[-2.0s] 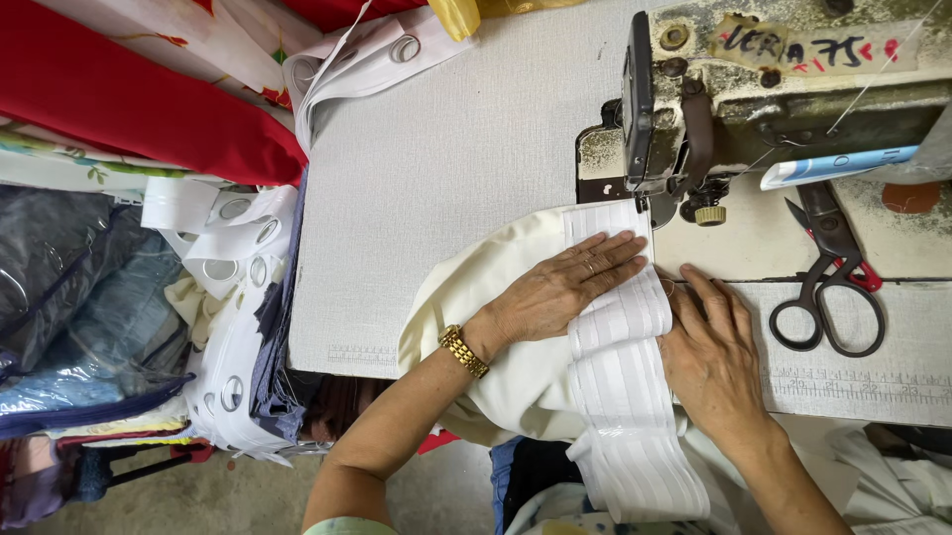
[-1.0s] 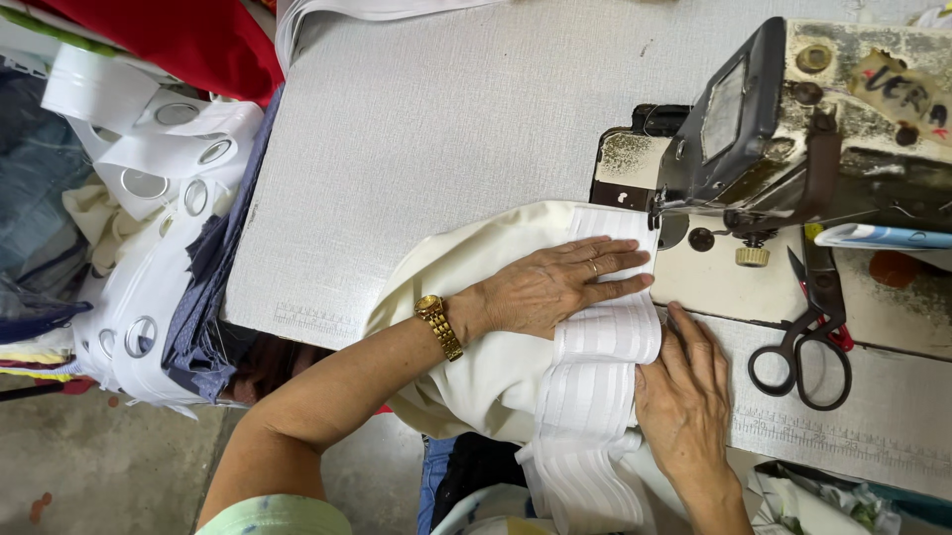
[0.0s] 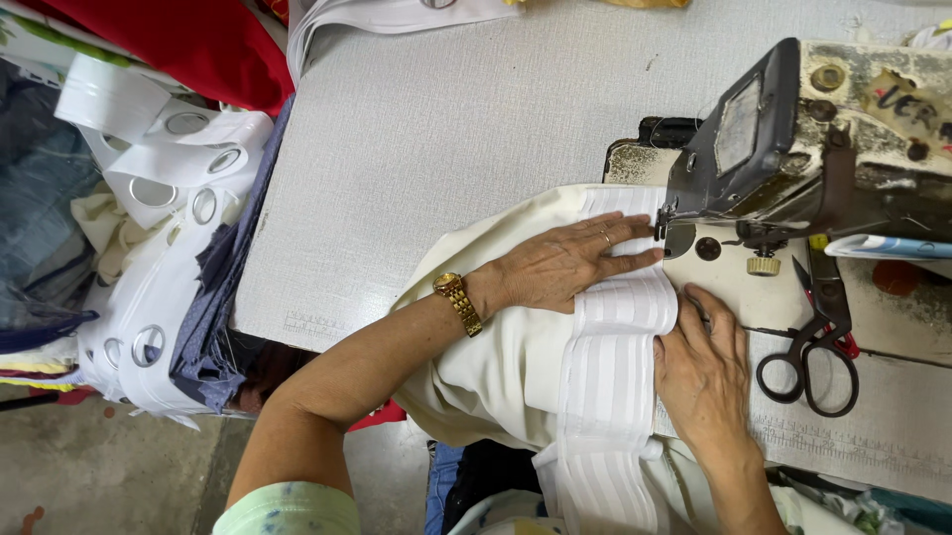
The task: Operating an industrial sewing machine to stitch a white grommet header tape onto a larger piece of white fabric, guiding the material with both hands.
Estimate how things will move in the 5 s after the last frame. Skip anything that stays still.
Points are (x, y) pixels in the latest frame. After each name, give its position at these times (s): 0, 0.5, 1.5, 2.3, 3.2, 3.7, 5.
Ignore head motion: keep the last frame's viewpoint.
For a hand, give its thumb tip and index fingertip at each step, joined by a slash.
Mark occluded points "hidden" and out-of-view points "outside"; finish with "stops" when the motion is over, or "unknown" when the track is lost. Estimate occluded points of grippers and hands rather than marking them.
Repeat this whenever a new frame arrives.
cream-white curtain fabric: (498, 349) (508, 357) (485, 318) (482, 324) (497, 333) (522, 318) (509, 308)
white striped header tape: (613, 360) (626, 370) (614, 368) (619, 371) (627, 397) (636, 418) (623, 379)
left hand: (618, 295)/(663, 254) (579, 269)/(652, 237) (600, 382)/(595, 337) (604, 382)/(606, 344) (569, 372)/(608, 366) (641, 397)/(673, 320) (602, 397)/(672, 375)
right hand: (658, 339)/(660, 314) (688, 382)/(672, 358) (693, 298)/(687, 296) (685, 345)/(693, 351) (667, 474)/(694, 426) (719, 447)/(724, 416) (646, 450)/(654, 446)

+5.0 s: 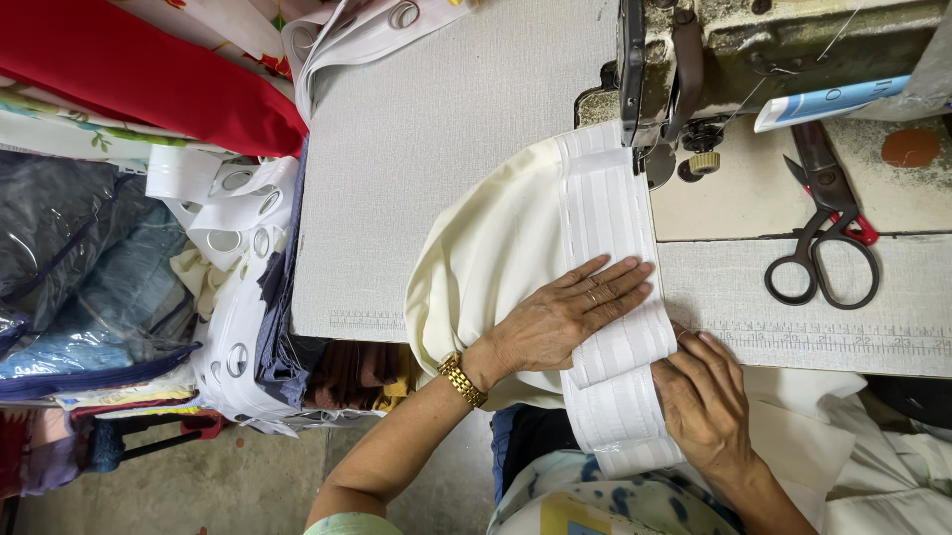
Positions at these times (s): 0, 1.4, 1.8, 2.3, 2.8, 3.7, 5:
cream-white curtain fabric: (494, 260) (484, 244) (481, 238) (482, 232) (486, 216) (524, 270) (481, 290)
white striped header tape: (613, 305) (603, 293) (595, 284) (593, 277) (593, 256) (592, 236) (598, 330)
left hand: (598, 327)/(650, 287) (613, 301)/(645, 261) (608, 293)/(639, 255) (605, 273)/(635, 233) (604, 243)/(634, 204) (597, 205)/(631, 180) (425, 369)/(401, 338)
right hand: (651, 369)/(657, 364) (655, 340)/(632, 339) (641, 323)/(623, 329) (660, 302)/(623, 305) (646, 271)/(620, 267) (636, 235)/(614, 237) (654, 498)/(642, 428)

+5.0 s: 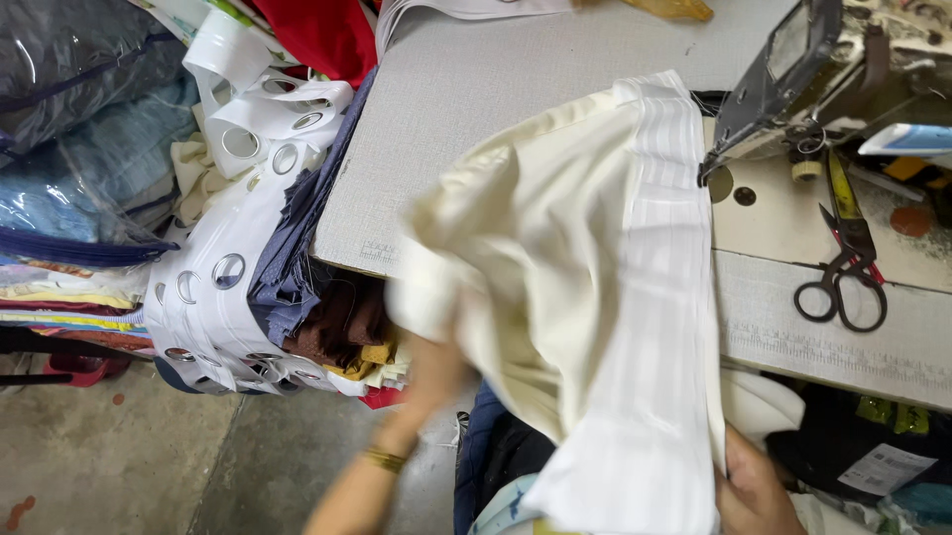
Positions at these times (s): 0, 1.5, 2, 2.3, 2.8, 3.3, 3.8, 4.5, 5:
cream-white curtain fabric: (535, 253) (498, 254) stops
white striped header tape: (657, 305) (665, 323) (668, 310) (668, 307) (663, 305) (666, 304) (674, 307) (668, 310) (667, 310)
left hand: (458, 318)/(439, 282) (652, 298)/(650, 301) (674, 327)/(677, 317) (670, 329)/(672, 323) (667, 330)/(671, 322) (664, 326)/(668, 319) (672, 325)/(675, 321) (664, 326)/(665, 314) (665, 329)/(664, 323)
right hand: (693, 460)/(679, 401) (681, 372)/(675, 359) (742, 293)/(723, 282) (742, 303)/(731, 297) (715, 273)/(713, 268) (938, 333)/(852, 396) (733, 304)/(729, 312) (726, 311)/(728, 306) (743, 398)/(738, 393)

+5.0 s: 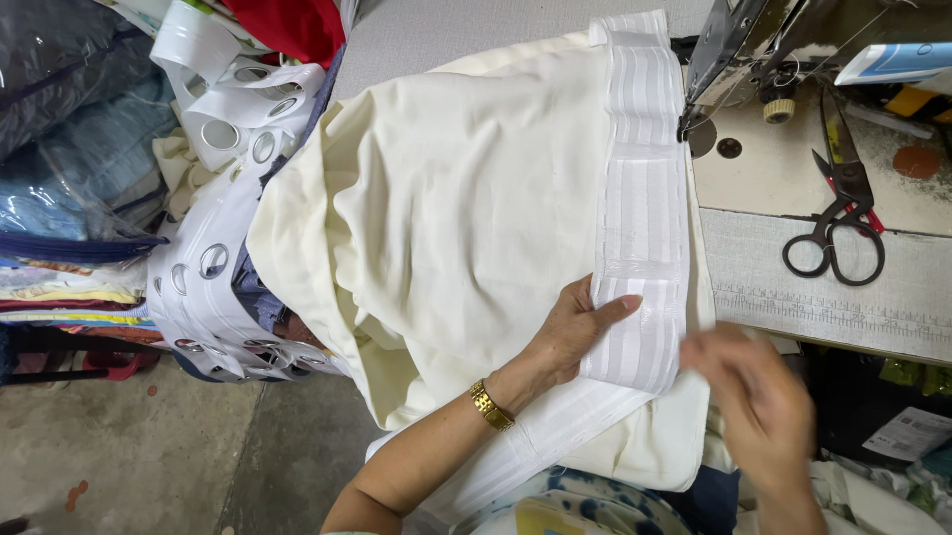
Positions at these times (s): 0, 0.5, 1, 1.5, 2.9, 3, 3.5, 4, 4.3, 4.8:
cream-white curtain fabric: (461, 230) (461, 230) (465, 221) (469, 204) (481, 196) (481, 197) (470, 204) (467, 186) (468, 172) (466, 160)
white striped header tape: (643, 278) (662, 282) (653, 282) (634, 256) (646, 278) (644, 279) (645, 258) (636, 232) (638, 213) (636, 200)
left hand: (639, 298)/(642, 292) (645, 313)/(658, 294) (636, 294)/(670, 186) (644, 261)/(679, 211) (643, 275)/(689, 244) (641, 275)/(688, 245) (615, 283)/(688, 269) (600, 263)/(678, 242) (601, 242)/(679, 222) (600, 210)/(677, 189)
right hand: (714, 368)/(708, 362) (899, 442)/(846, 368) (691, 362)/(683, 347) (722, 340)/(704, 304) (700, 329)/(685, 314) (699, 330)/(687, 312) (695, 348)/(678, 333) (676, 313)/(664, 309) (683, 290)/(667, 282) (677, 262)/(665, 242)

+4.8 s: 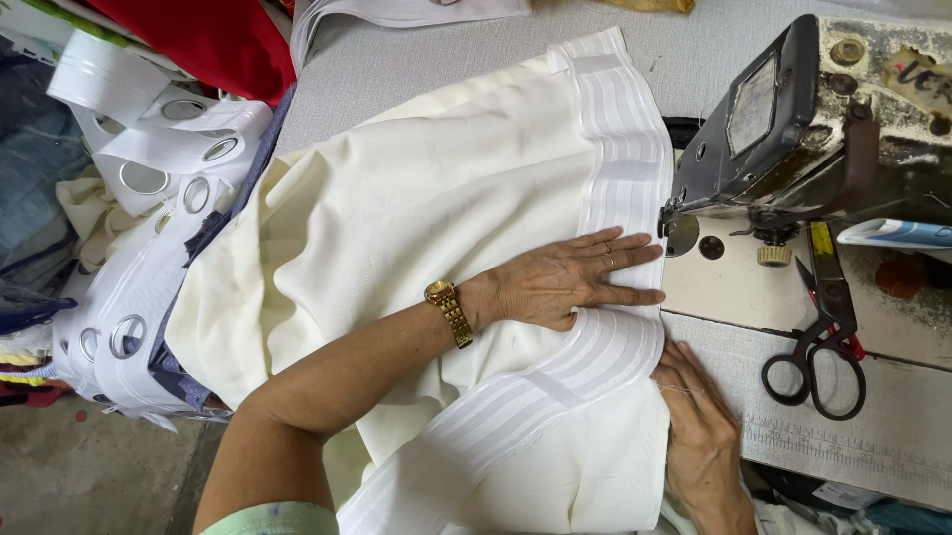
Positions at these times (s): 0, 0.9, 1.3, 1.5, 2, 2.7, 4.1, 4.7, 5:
cream-white curtain fabric: (431, 245) (415, 226) (407, 260) (409, 256) (427, 302) (425, 321) (412, 319) (395, 318) (399, 322)
white striped header tape: (619, 305) (611, 281) (600, 294) (595, 304) (619, 394) (563, 393) (512, 364) stops
left hand: (579, 304)/(664, 297) (587, 254)/(663, 246) (544, 313)/(546, 237) (523, 310)/(541, 226) (556, 441)/(660, 401) (584, 393)/(624, 337) (544, 363)/(597, 307) (525, 361)/(582, 300) (524, 365)/(584, 301)
right hand: (662, 387)/(649, 362) (660, 329)/(641, 306) (664, 389)/(632, 343) (644, 412)/(615, 364) (667, 484)/(642, 462) (664, 323)/(671, 327) outside/(796, 475) (636, 409)/(635, 408) (715, 491)/(678, 464)

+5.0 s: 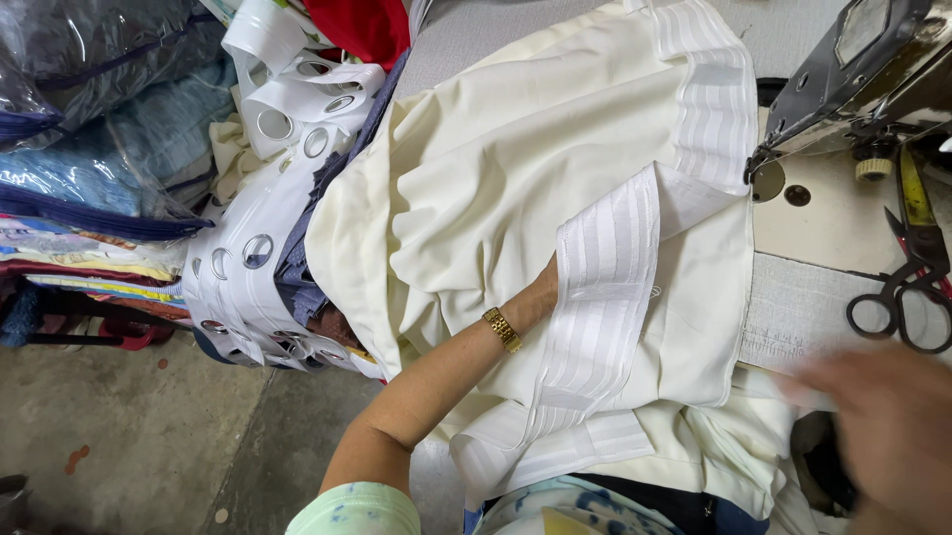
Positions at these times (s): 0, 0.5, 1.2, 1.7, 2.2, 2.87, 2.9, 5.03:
cream-white curtain fabric: (513, 215) (510, 219) (503, 208) (501, 219) (521, 217) (533, 203) (543, 199) (537, 205)
white striped header tape: (610, 260) (603, 262) (615, 258) (631, 265) (647, 274) (707, 273) (719, 270) (701, 272)
left hand: (626, 249)/(681, 203) (620, 248)/(679, 200) (620, 269)/(688, 209) (624, 275)/(696, 213) (629, 309)/(722, 236) (702, 291)/(764, 220) (687, 283)/(764, 216) (717, 270)/(758, 219)
right hand: (802, 360)/(766, 337) (680, 341)/(673, 342) (677, 300)/(697, 266) (750, 335)/(740, 356) (941, 409)/(945, 383) (749, 336)/(722, 314) (774, 315)/(745, 292) outside

